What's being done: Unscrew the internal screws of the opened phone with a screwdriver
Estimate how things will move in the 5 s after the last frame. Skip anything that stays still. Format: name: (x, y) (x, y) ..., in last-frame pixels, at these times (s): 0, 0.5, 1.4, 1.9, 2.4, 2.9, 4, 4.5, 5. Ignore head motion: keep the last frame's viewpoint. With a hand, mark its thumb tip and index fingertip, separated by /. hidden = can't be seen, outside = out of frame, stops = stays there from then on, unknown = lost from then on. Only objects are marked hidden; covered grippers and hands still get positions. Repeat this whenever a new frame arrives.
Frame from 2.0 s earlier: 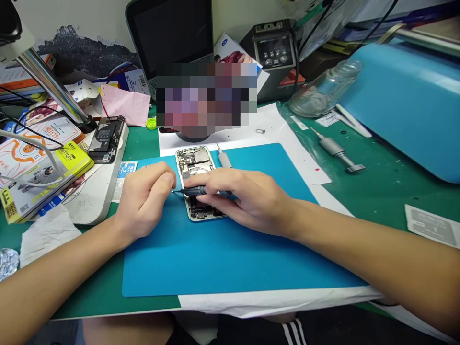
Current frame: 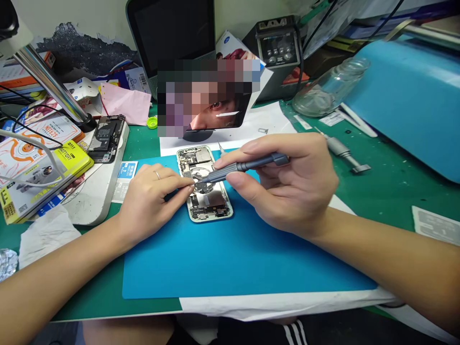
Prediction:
dark blue-gray precision screwdriver: (241, 167) (239, 168) (244, 153) (235, 161) (219, 186) (217, 187) (190, 201) stops
left hand: (192, 188)/(194, 186) (193, 189)/(193, 188) (223, 249)/(213, 222) (229, 270)/(204, 213) (226, 270)/(203, 214) (225, 267)/(203, 215) (221, 265)/(192, 233) (223, 266)/(197, 219) (224, 265)/(198, 219)
right hand: (226, 178)/(245, 155) (223, 181)/(241, 156) (229, 162)/(256, 121) (220, 173)/(240, 133) (210, 198)/(206, 163) (208, 199)/(201, 165) (196, 207)/(170, 194) (201, 199)/(170, 187) (194, 208)/(175, 193)

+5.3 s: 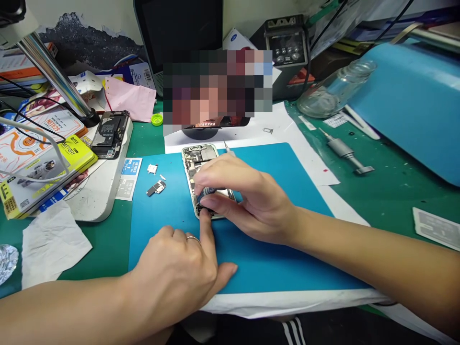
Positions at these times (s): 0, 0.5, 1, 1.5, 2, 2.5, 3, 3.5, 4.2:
dark blue-gray precision screwdriver: (206, 194) (205, 195) (202, 195) (200, 201) (202, 199) (200, 200) (201, 195) (282, 131) (261, 168)
left hand: (229, 262)/(202, 218) (227, 263)/(196, 233) (229, 265)/(198, 228) (229, 262)/(198, 226) (227, 262)/(196, 237) (225, 263)/(195, 242) (226, 262)/(196, 235) (228, 262)/(207, 212) (224, 259)/(205, 212)
right hand: (207, 200)/(191, 190) (208, 212)/(191, 190) (208, 199)/(187, 191) (204, 203)/(185, 195) (207, 205)/(185, 190) (207, 208)/(184, 189) (202, 206)/(187, 183) (250, 151)/(289, 73) (242, 156)/(224, 151)

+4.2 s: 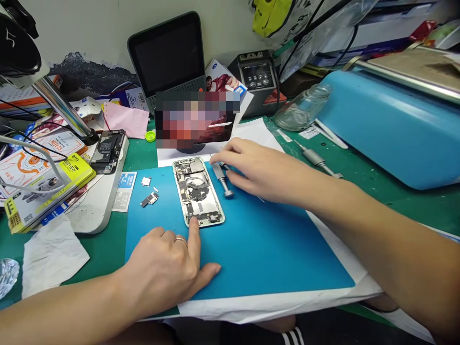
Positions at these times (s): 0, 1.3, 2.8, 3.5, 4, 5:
dark blue-gray precision screwdriver: (246, 178) hidden hidden (249, 167) stops
light gray precision screwdriver with ringed grip: (219, 174) (233, 156) (208, 188) (206, 185) (202, 186) (200, 185)
left hand: (214, 265)/(196, 221) (214, 265)/(196, 219) (192, 231)/(185, 244) (182, 214)/(170, 212) (182, 243)/(166, 219) (190, 248)/(168, 224)
right hand: (227, 169)/(212, 164) (221, 168)/(227, 135) (199, 198)/(215, 187) (190, 201)/(195, 185) (186, 201)/(189, 184) (185, 202)/(185, 185)

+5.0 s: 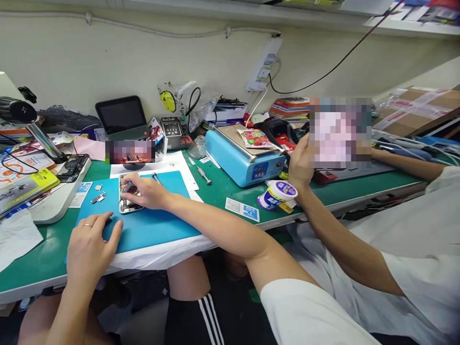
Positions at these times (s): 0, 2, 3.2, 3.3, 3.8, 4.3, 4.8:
light gray precision screwdriver with ringed grip: (129, 187) (131, 181) (137, 182) stops
left hand: (121, 222)/(112, 213) (120, 223)/(117, 204) (120, 201)/(120, 197) (123, 203)/(123, 199) (126, 202)/(129, 200) stops
right hand: (121, 197)/(122, 187) (124, 189)/(122, 177) (130, 187)/(134, 172) stops

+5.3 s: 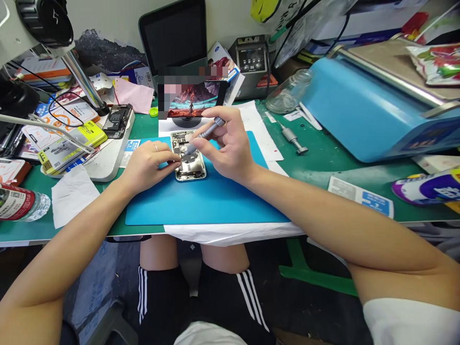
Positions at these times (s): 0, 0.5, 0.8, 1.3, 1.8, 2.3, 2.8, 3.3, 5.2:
light gray precision screwdriver with ringed grip: (204, 135) (205, 134) (208, 132) (203, 135) (190, 145) (186, 151) (182, 150) (183, 153) (181, 155)
left hand: (183, 164)/(181, 164) (182, 165)/(182, 161) (178, 163)/(176, 158) (199, 214)/(190, 179) (205, 215)/(189, 182) (204, 217)/(188, 184) (204, 213)/(189, 181) (204, 212)/(189, 181) (192, 211)/(188, 185)
right hand: (194, 145)/(201, 120) (195, 144)/(202, 119) (200, 141)/(208, 110) (197, 149)/(201, 118) (186, 164)/(184, 128) (185, 168)/(179, 132) (187, 164)/(174, 132) (189, 161)/(174, 143) (187, 162)/(170, 145)

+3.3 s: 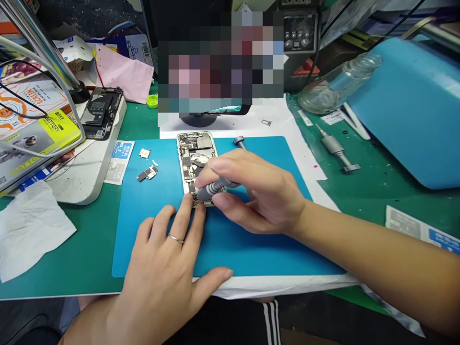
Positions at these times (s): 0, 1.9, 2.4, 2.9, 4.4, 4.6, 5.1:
light gray precision screwdriver with ringed grip: (213, 188) (213, 197) (218, 195) (215, 189) (213, 200) (216, 199) (218, 194)
left hand: (227, 262)/(202, 207) (213, 265)/(205, 220) unknown
right hand: (218, 197)/(201, 174) (216, 201)/(197, 183) (224, 197)/(207, 184) (216, 194)/(192, 178) (208, 207)/(214, 182) (213, 205)/(219, 178) (213, 203)/(214, 179)

